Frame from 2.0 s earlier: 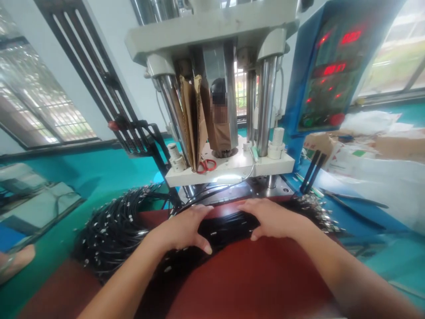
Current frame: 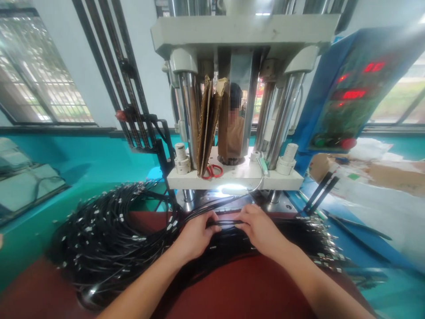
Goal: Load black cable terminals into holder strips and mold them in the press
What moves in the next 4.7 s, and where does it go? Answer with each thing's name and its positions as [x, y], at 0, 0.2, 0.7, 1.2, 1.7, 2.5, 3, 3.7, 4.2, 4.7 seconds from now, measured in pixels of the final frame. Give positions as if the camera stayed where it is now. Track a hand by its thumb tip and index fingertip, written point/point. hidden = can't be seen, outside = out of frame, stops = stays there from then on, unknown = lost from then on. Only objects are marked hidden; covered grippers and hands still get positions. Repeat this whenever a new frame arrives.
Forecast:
small bunch of black cables with metal terminals: [226, 223] [226, 224] [228, 222] [227, 222] [230, 220] [231, 217] [226, 219] [289, 311] outside [242, 282]
left hand: [218, 227]/[217, 226] [218, 227]/[218, 226] [221, 227]/[221, 227] [223, 231]/[222, 230] [222, 228]/[223, 226] [221, 225]/[219, 228] [217, 232]/[217, 232] outside [288, 296]/[286, 296] [258, 296]/[250, 284]
right hand: [239, 223]/[234, 224] [238, 224]/[238, 228] [241, 220]/[238, 223] [242, 219]/[234, 220] [247, 220]/[241, 222] [252, 221]/[246, 212] unknown

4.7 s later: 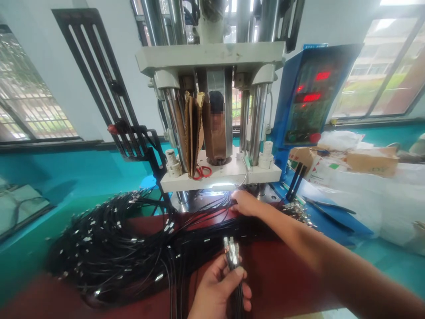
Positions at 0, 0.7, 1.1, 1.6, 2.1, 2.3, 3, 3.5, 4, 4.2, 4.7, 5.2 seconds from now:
small bunch of black cables with metal terminals: [233, 261] [234, 272] [236, 266] [242, 264] [236, 255] [238, 256] [236, 252] [233, 247] [237, 247] [239, 247] [241, 244] [238, 240]
long metal holder strip: hidden [273, 226] [277, 262] [273, 264] [265, 268] stops
left hand: [245, 269]/[240, 263] [245, 278]/[246, 277] [247, 271]/[246, 270] [259, 279]/[256, 264] [251, 260]/[252, 257] [252, 261]/[254, 255] [245, 257]/[245, 244] [240, 245]/[239, 233] [250, 254]/[248, 244] [253, 256]/[251, 248] [248, 249]/[255, 243] [243, 242]/[246, 250]
right hand: [231, 207]/[233, 205] [292, 247]/[279, 235] [307, 280]/[288, 260] [255, 249]/[250, 246] [246, 233]/[239, 230] [243, 240]/[235, 245] [246, 235]/[243, 240] [238, 228]/[237, 239] [241, 224]/[240, 234] [237, 231]/[235, 231] [239, 229]/[233, 226] [243, 225]/[241, 232]

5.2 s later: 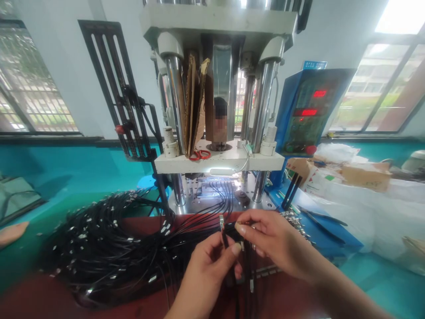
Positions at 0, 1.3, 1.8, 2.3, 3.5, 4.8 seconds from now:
small bunch of black cables with metal terminals: [234, 243] [249, 252] [251, 252] [250, 255] [248, 251] [248, 249]
left hand: [239, 245]/[241, 253] [269, 275]/[260, 260] [264, 269]/[258, 255] [258, 270]/[253, 260] [250, 262]/[248, 259] [249, 257]/[247, 250]
right hand: [239, 228]/[237, 235] [246, 226]/[243, 228] [249, 240]/[248, 234] [247, 243]/[241, 236] [245, 232]/[240, 227] [248, 233]/[240, 227]

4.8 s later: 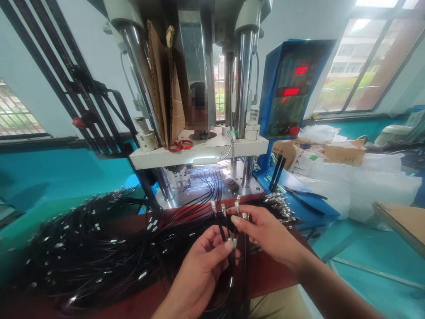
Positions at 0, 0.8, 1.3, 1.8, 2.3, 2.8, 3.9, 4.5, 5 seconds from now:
left hand: [234, 243]/[233, 236] [234, 241]/[230, 238] [242, 242]/[235, 240] [233, 238]/[235, 236] [245, 251]/[242, 241] [242, 244]/[241, 241] [240, 252]/[247, 237] [239, 259]/[238, 246] [237, 271]/[227, 265]
right hand: [232, 220]/[226, 215] [234, 213]/[233, 215] [230, 213]/[228, 223] [232, 213]/[226, 215] [230, 212]/[226, 207] [233, 217]/[230, 214] [230, 221]/[228, 220] [226, 221]/[225, 219] [223, 220]/[225, 223]

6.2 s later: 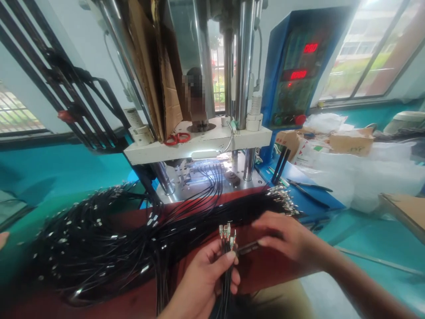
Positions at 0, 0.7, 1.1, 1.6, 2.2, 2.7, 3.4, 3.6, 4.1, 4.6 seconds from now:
small bunch of black cables with metal terminals: [227, 250] [217, 248] [226, 250] [226, 249] [223, 245] [229, 244] [233, 247] [232, 246] [227, 240] [230, 245]
long metal holder strip: [254, 246] [259, 237] [238, 224] [235, 222] [242, 230] [241, 227] [237, 229] [236, 230] [251, 231] [246, 229]
left hand: [238, 252]/[237, 251] [229, 245]/[231, 250] [245, 246]/[243, 258] [245, 247]/[243, 260] [235, 253]/[234, 246] [243, 246]/[241, 244] [250, 255]/[249, 258] [249, 249]/[244, 256] [235, 236]/[238, 239] [242, 238]/[241, 248]
right hand: [259, 239]/[250, 229] [270, 242]/[258, 242] [247, 225]/[237, 220] [246, 229]/[237, 220] [252, 231]/[245, 225] [250, 229]/[241, 224] [248, 233]/[238, 228] [246, 236]/[237, 228] [259, 231]/[250, 226] [257, 232]/[246, 228]

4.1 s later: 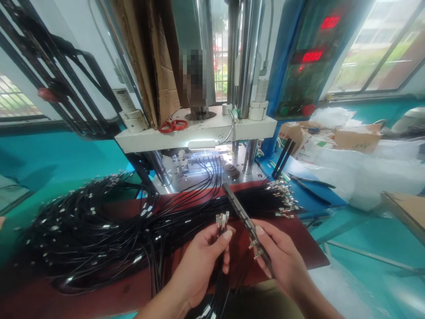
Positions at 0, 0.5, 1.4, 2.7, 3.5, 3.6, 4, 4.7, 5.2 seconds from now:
small bunch of black cables with metal terminals: [222, 235] [225, 239] [223, 234] [217, 240] [226, 243] [225, 243] [224, 240] [214, 243] [213, 246]
long metal holder strip: [248, 226] [243, 224] [246, 227] [242, 229] [239, 235] stops
left hand: [231, 231]/[234, 234] [238, 233]/[237, 243] [232, 234]/[234, 242] [229, 231]/[231, 240] [234, 236]/[232, 247] [233, 236]/[232, 247] [229, 234]/[229, 241] [224, 229]/[220, 241] [222, 230]/[221, 241]
right hand: [256, 226]/[247, 220] [254, 228]/[243, 223] [253, 230]/[243, 224] [253, 233]/[241, 224] [251, 240]/[237, 233] [251, 240]/[237, 234] [251, 242]/[238, 233] [252, 242]/[242, 234] [250, 245]/[236, 235]

